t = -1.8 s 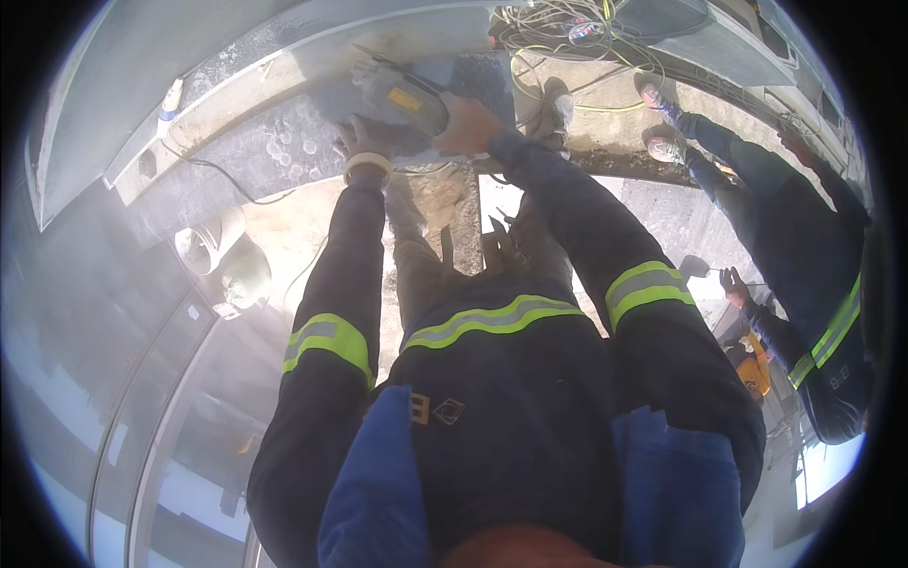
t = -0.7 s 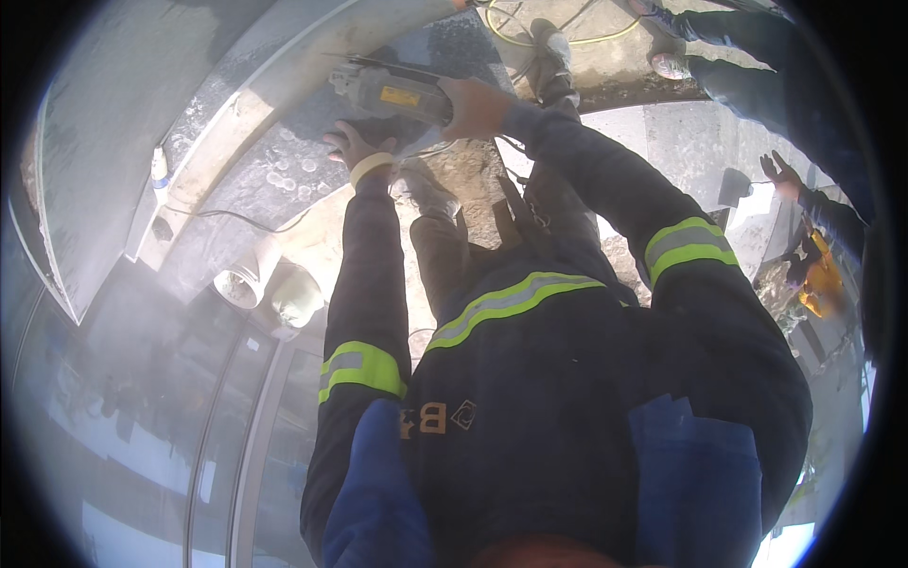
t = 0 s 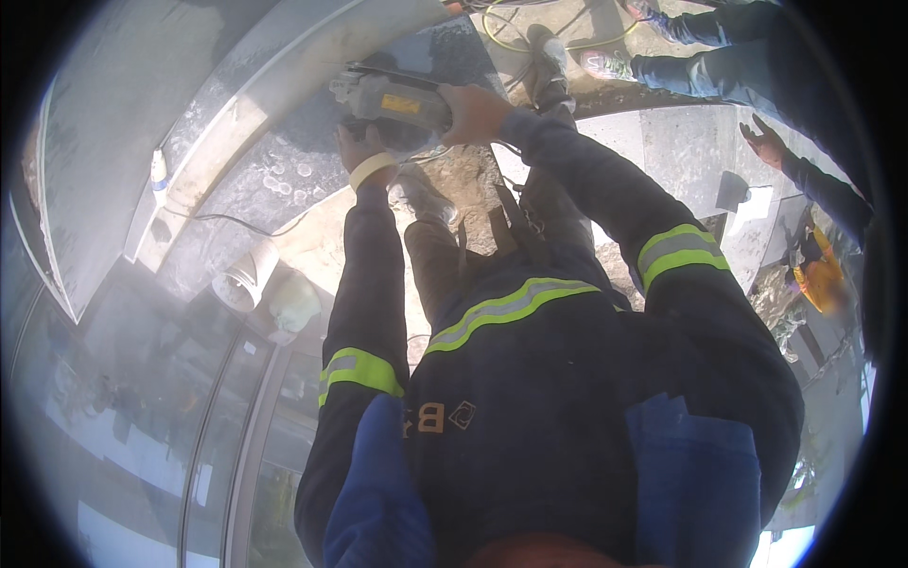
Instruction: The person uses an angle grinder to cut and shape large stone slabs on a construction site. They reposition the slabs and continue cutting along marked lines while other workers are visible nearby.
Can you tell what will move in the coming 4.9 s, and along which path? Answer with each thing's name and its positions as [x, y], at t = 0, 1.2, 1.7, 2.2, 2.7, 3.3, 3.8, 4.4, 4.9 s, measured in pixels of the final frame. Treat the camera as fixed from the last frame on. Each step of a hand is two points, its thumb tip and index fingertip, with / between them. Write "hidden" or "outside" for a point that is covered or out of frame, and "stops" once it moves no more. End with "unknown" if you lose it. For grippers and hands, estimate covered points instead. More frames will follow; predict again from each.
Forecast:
grey angle grinder with yellow label: [397, 104] [391, 104] [390, 98] [398, 102] [407, 105] [407, 106] [394, 101] [410, 105] [420, 108]
left hand: [379, 125]/[337, 122] [363, 92]/[373, 96] [365, 87]/[374, 94] [372, 91]/[379, 95] [381, 93]/[385, 100] [383, 93]/[387, 100] [371, 90]/[378, 95] [384, 92]/[391, 96] [393, 95]/[396, 102]
right hand: [445, 139]/[445, 107] [435, 142]/[436, 110] [433, 136]/[434, 104] [443, 140]/[443, 103] [452, 144]/[452, 108] [453, 145]/[454, 108] [438, 140]/[441, 105] [454, 143]/[454, 109] [464, 147]/[465, 111]

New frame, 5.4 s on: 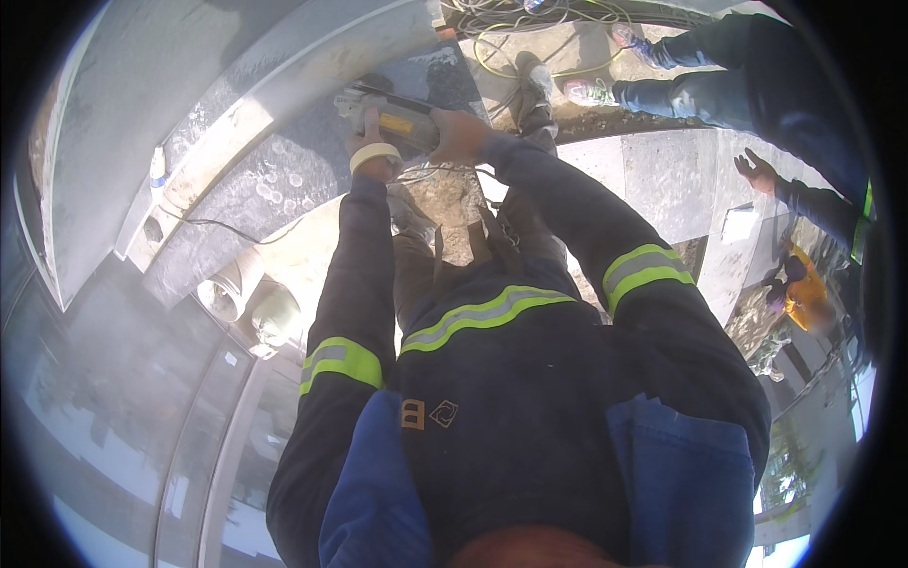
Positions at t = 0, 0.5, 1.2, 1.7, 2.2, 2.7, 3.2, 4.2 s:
grey angle grinder with yellow label: [393, 121] [412, 130] [416, 131] [417, 129] [403, 123] [407, 129] [414, 130] [429, 132]
left hand: [372, 109]/[378, 114] [390, 115]/[393, 121] [395, 117]/[395, 122] [393, 114]/[394, 121] [383, 111]/[387, 119] [383, 118]/[389, 121] [389, 117]/[398, 121] [410, 118]/[408, 126]
right hand: [432, 159]/[434, 128] [452, 168]/[454, 135] [455, 170]/[457, 136] [454, 168]/[457, 135] [443, 162]/[446, 130] [446, 167]/[448, 133] [452, 173]/[450, 138] [466, 170]/[468, 136]

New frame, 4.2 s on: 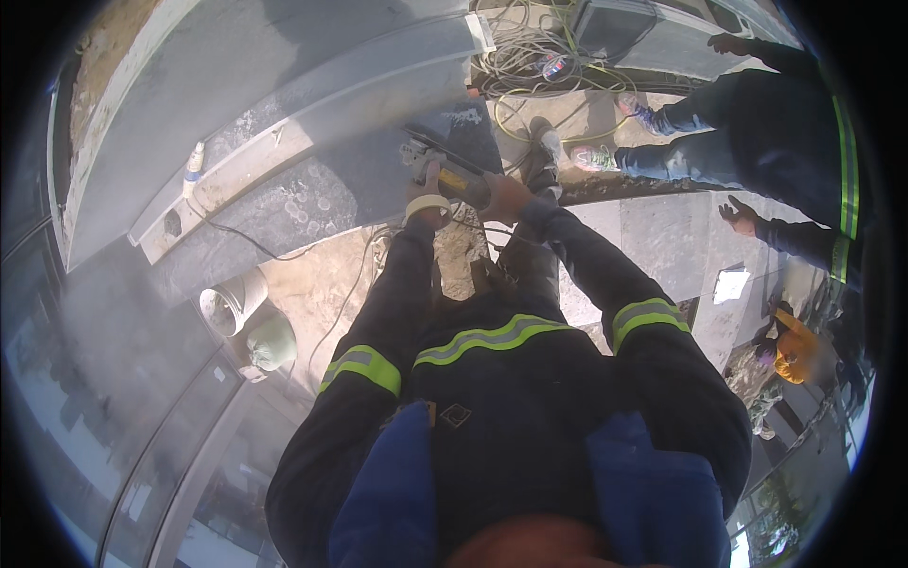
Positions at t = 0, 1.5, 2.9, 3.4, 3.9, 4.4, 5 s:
grey angle grinder with yellow label: [450, 177] [448, 178] [450, 178] [466, 188] [466, 188] [453, 182] [453, 183]
right hand: [478, 216]/[483, 186] [477, 215]/[482, 186] [480, 217]/[484, 188] [493, 228]/[497, 198] [493, 228]/[498, 199] [486, 222]/[490, 192] [486, 223]/[490, 193]

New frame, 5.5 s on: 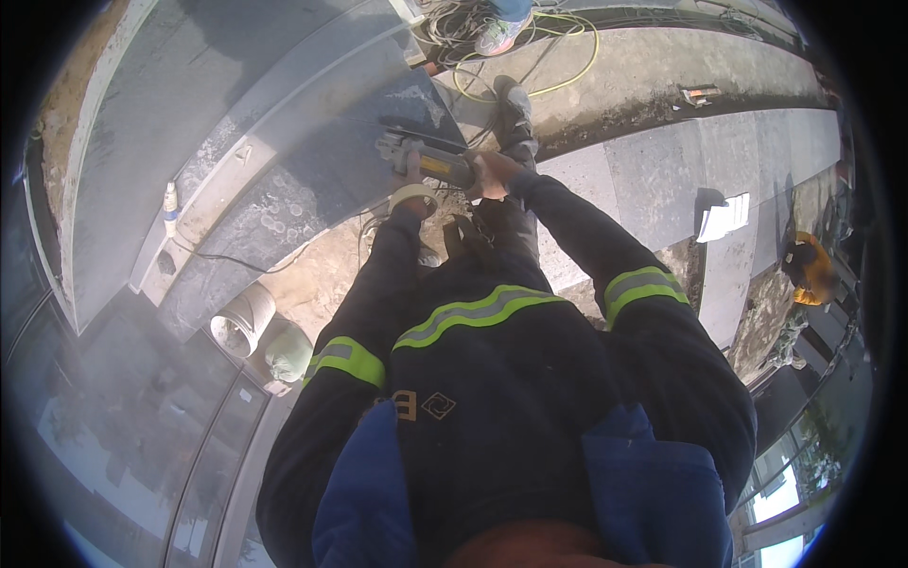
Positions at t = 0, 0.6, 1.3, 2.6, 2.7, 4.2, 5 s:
grey angle grinder with yellow label: [433, 163] [434, 166] [437, 166] [448, 174] stops
left hand: [408, 151]/[413, 160] [414, 155]/[409, 158] [415, 156]/[416, 160] [429, 161]/[425, 162] stops
right hand: [466, 196]/[463, 164] [472, 201]/[468, 168] [477, 201]/[471, 170] [483, 200]/[483, 174] stops

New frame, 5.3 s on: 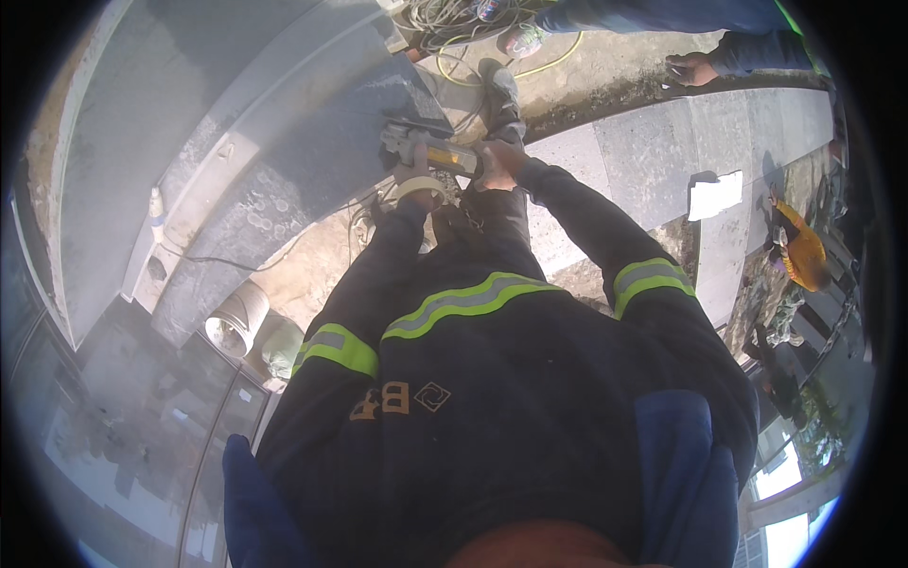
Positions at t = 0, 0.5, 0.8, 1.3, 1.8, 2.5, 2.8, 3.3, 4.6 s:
grey angle grinder with yellow label: [436, 155] [445, 156] [437, 154] [440, 155] [448, 156] [439, 160] [452, 160] [454, 159] [462, 163]
left hand: [420, 145]/[422, 148] [428, 145]/[431, 149] [417, 143]/[420, 150] [422, 144]/[425, 150] [427, 146]/[431, 151] [425, 149]/[430, 155] [432, 149]/[435, 153] [435, 149]/[436, 154] [442, 152]/[442, 158]
right hand: [480, 186]/[475, 154] [487, 188]/[479, 155] [481, 184]/[473, 154] [482, 186]/[475, 157] [488, 189]/[482, 159] [484, 191]/[477, 160] [493, 192]/[487, 159] [496, 193]/[489, 159] [502, 198]/[494, 163]

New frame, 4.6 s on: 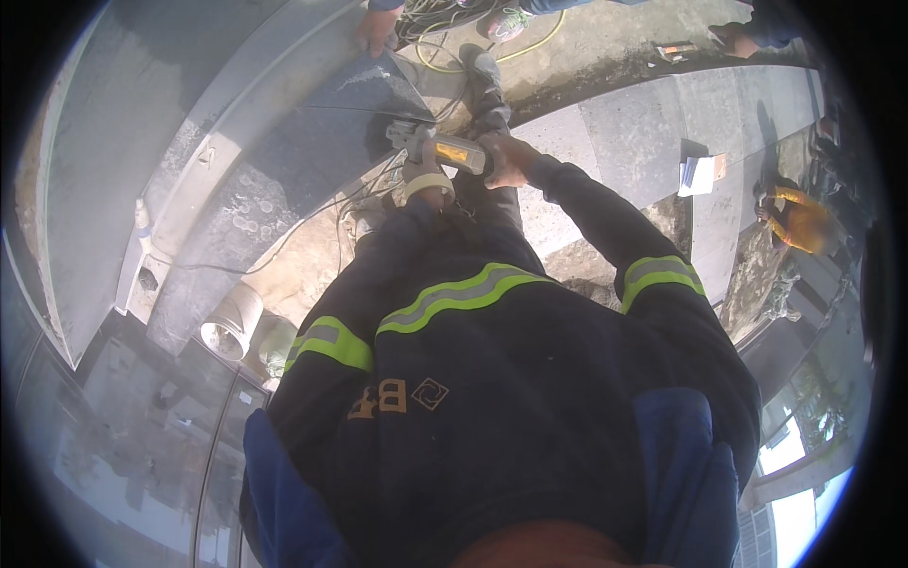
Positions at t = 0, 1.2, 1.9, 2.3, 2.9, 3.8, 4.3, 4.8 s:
grey angle grinder with yellow label: [445, 151] [447, 150] [445, 150] [447, 150] [449, 152] [441, 151] [301, 237] [283, 320]
left hand: [424, 140]/[425, 147] [426, 142]/[426, 144] [425, 141]/[429, 147] [427, 141]/[430, 147] [430, 141]/[432, 147] [419, 145]/[419, 147] [301, 230]/[316, 216] [279, 312]/[281, 303]
right hand: [488, 184]/[479, 149] [490, 183]/[477, 145] [487, 181]/[476, 145] [489, 183]/[480, 150] [492, 183]/[481, 148] [487, 182]/[479, 148] [362, 237]/[343, 207] [317, 331]/[294, 306]

